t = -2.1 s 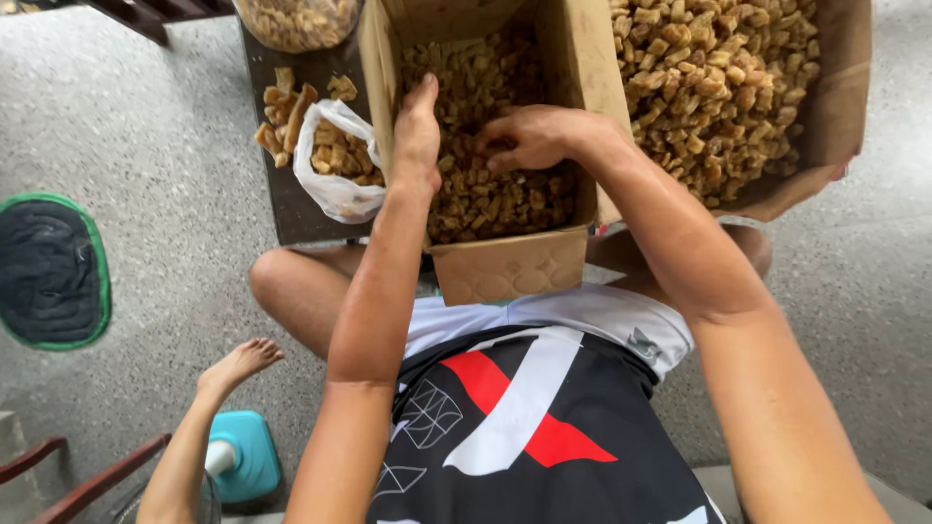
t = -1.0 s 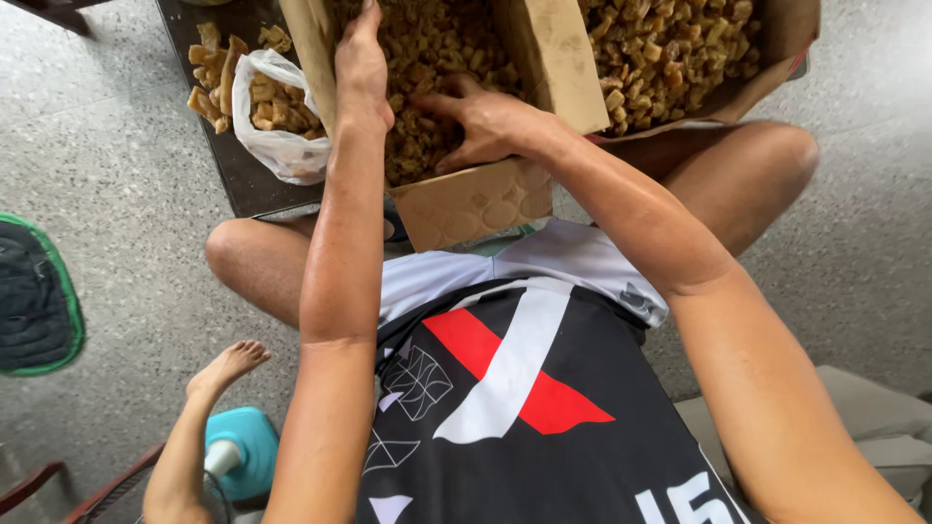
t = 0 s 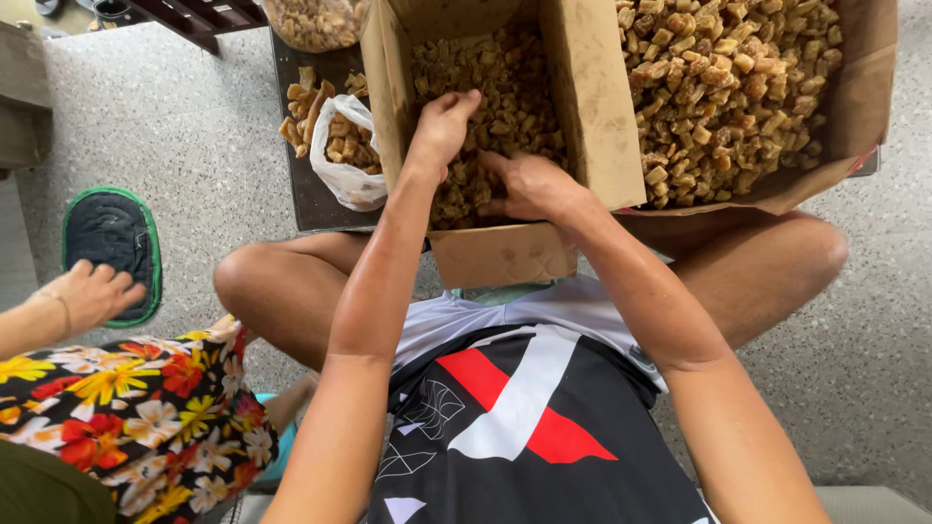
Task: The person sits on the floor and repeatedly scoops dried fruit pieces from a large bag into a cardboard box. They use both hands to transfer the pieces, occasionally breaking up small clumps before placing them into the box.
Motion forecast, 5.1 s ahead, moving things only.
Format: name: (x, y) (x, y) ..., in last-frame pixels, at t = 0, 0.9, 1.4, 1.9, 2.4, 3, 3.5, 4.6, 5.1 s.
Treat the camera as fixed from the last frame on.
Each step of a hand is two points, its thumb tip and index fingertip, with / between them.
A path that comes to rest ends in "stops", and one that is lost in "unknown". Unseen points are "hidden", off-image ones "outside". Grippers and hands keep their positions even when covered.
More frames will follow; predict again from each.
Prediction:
handful of dried fruit pieces: hidden (514, 126) (525, 117) (523, 118) (670, 52) hidden hidden hidden hidden
left hand: (474, 95)/(477, 103) (460, 75)/(491, 87) (473, 108)/(497, 88) (495, 103)/(501, 55) (395, 70)/(430, 51) (394, 67)/(433, 47) (414, 56)/(443, 47) (525, 169)/(514, 162) (343, 124)/(323, 121)
right hand: (478, 214)/(477, 157) (541, 89)/(505, 90) (557, 77)/(512, 76) (562, 78)/(518, 83) (649, 27)/outside (494, 200)/(459, 164) (479, 165)/(459, 134) (577, 8)/outside (558, 14)/(502, 29)

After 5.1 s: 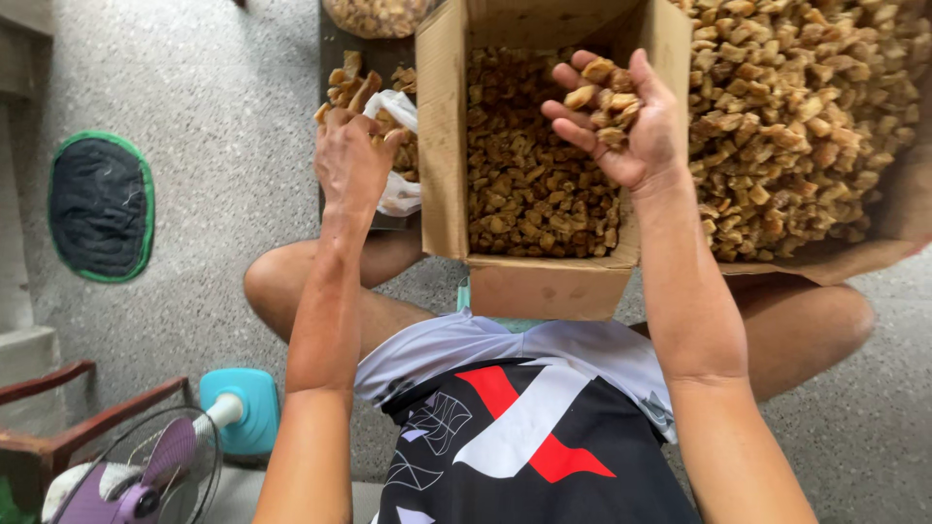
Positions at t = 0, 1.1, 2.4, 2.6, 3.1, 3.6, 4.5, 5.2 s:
handful of dried fruit pieces: (607, 100) (599, 129) hidden hidden hidden hidden hidden hidden
handful of dried fruit pieces: hidden hidden hidden hidden (565, 134) (569, 127) (568, 106) (566, 105)
left hand: (398, 129)/(377, 123) (584, 161)/(565, 125) (504, 109)/(513, 99) (503, 113)/(513, 107) (510, 111)/(544, 121) (513, 109)/(539, 108) (542, 131)/(533, 118) (550, 136)/(532, 87)
right hand: (642, 57)/(580, 61) (632, 81)/(574, 84) (524, 215)/(520, 159) (528, 223)/(518, 187) (600, 97)/(550, 90) (591, 92)/(550, 86) (603, 80)/(566, 66) (567, 116)/(563, 81)

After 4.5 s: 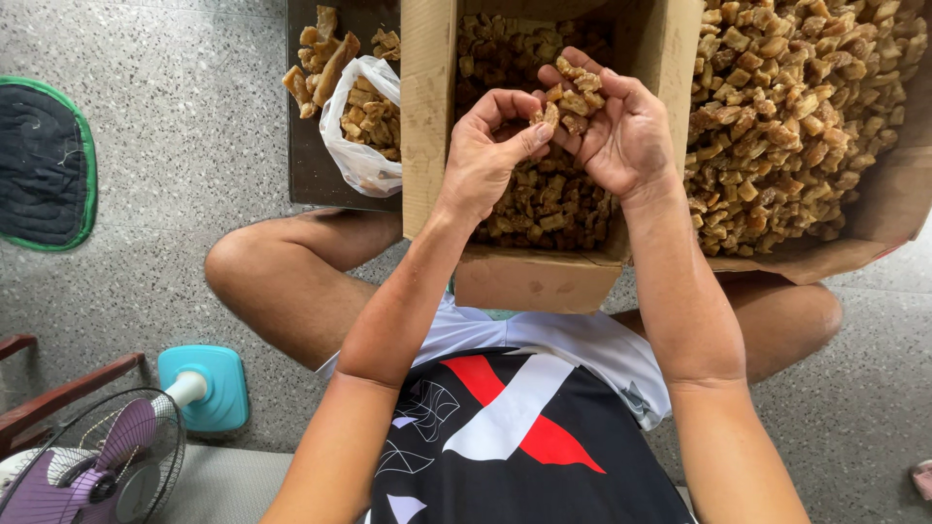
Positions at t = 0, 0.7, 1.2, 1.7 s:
left hand: (543, 125)/(535, 111) (553, 133)/(535, 76) (468, 84)/(498, 64) (464, 86)/(498, 73)
right hand: (613, 72)/(571, 52) (571, 110)/(567, 69) (712, 77)/(713, 51) (521, 197)/(500, 155)

